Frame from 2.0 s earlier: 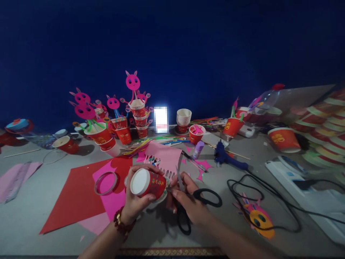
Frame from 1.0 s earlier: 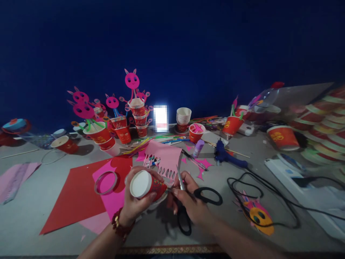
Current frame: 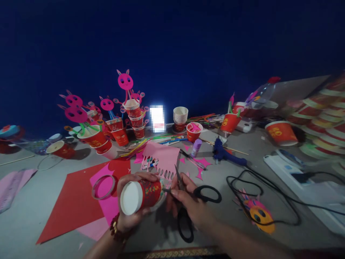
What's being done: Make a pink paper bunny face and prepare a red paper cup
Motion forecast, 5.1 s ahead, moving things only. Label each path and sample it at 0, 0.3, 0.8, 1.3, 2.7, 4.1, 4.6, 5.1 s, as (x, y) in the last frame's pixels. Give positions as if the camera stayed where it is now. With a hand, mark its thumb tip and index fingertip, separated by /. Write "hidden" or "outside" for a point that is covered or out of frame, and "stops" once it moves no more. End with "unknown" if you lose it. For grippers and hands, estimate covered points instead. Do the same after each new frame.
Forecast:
red paper cup: (142, 195) (143, 189) (142, 188) (142, 189) (147, 203) (155, 198) (153, 199) (154, 201)
black-handled scissors: (187, 199) (186, 201) (186, 200) (184, 201) (192, 205) (192, 194) (190, 201) (191, 202)
left hand: (149, 208)/(144, 181) (144, 195)/(144, 176) (142, 193)/(143, 173) (137, 192)/(145, 176) (130, 185)/(149, 189) (159, 235)/(163, 174) (154, 234)/(166, 183) (158, 234)/(168, 187)
right hand: (170, 189)/(172, 190) (169, 191)/(172, 193) (169, 191)/(173, 194) (169, 197)/(171, 196) (172, 195)/(172, 193) (172, 190)/(176, 193) (176, 197)/(174, 200) (175, 195)/(173, 200)

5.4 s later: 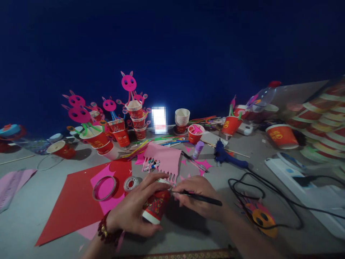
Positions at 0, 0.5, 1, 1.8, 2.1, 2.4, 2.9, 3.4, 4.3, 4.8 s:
red paper cup: (157, 204) (156, 205) (157, 202) (160, 201) (159, 201) (158, 205) (157, 210) (157, 212) (158, 208) (157, 215)
black-handled scissors: (195, 196) (196, 197) (191, 189) (195, 187) (194, 189) (194, 193) (196, 206) (197, 211) (191, 187) (192, 199)
left hand: (161, 232)/(171, 188) (161, 236)/(169, 187) (158, 215)/(171, 186) (166, 227)/(168, 183) (165, 226)/(169, 185) (163, 234)/(169, 189) (159, 247)/(171, 196) (156, 257)/(171, 196) (161, 240)/(173, 192) (154, 256)/(175, 203)
right hand: (176, 194)/(173, 200) (175, 194)/(173, 200) (174, 189)/(176, 199) (175, 184)/(178, 193) (174, 186)/(177, 197) (176, 191)/(176, 199) (181, 200)/(172, 205) (180, 202)/(173, 212) (175, 192)/(183, 198) (177, 204)/(174, 209)

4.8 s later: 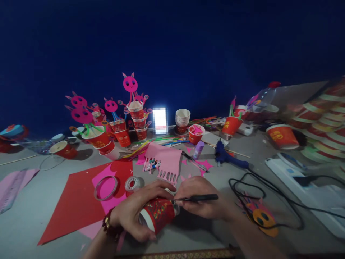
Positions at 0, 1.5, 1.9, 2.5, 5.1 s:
red paper cup: (158, 214) (163, 182) (155, 179) (150, 174) (160, 172)
black-handled scissors: (193, 199) (196, 207) (212, 195) (183, 206) (189, 197)
left hand: (155, 254)/(176, 202) (165, 197)/(158, 163) (158, 195)/(156, 167) (147, 165)/(158, 166) (159, 163)/(167, 165)
right hand: (178, 203)/(175, 209) (176, 197)/(165, 195) (187, 183)/(183, 183) (166, 197)/(158, 196) (173, 186)/(168, 184)

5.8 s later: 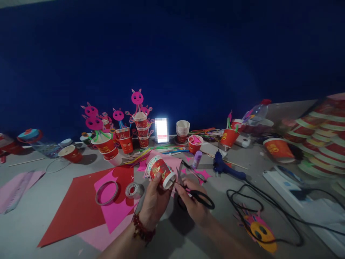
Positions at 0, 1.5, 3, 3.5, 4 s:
black-handled scissors: (188, 191) (188, 191) (184, 201) (182, 205) (186, 194)
right hand: (177, 184)/(180, 196) (178, 183)/(180, 196) (173, 190)/(173, 200) (171, 190)/(169, 196) (175, 186)/(177, 196)

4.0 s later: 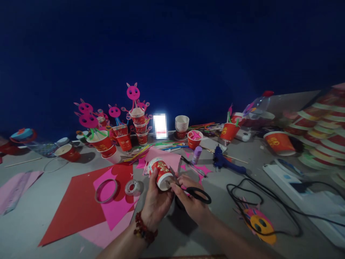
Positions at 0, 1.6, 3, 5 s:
red paper cup: (161, 174) hidden (161, 175) (157, 198)
black-handled scissors: (186, 191) (182, 190) (184, 195) (226, 200)
right hand: (174, 183)/(177, 193) (174, 182)/(176, 195) (170, 188)/(174, 197) (214, 193)/(216, 195)

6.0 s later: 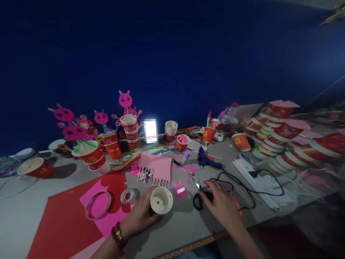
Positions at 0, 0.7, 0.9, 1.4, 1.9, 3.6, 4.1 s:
red paper cup: (161, 201) (159, 199) (160, 199) (160, 196) (149, 197) stops
black-handled scissors: (202, 193) (204, 194) (205, 194) (205, 192) (208, 194) stops
left hand: (160, 211)/(163, 190) (159, 210)/(160, 188) (159, 209)/(161, 187) (158, 207)/(158, 185) (149, 206)/(147, 188) (131, 164)/(136, 158) (132, 161)/(134, 158)
right hand: (205, 192)/(203, 185) (205, 197)/(204, 190) (205, 196)/(204, 190) (202, 190)/(201, 189) (183, 190)/(186, 198) (185, 188)/(182, 187) (185, 187)/(182, 186)

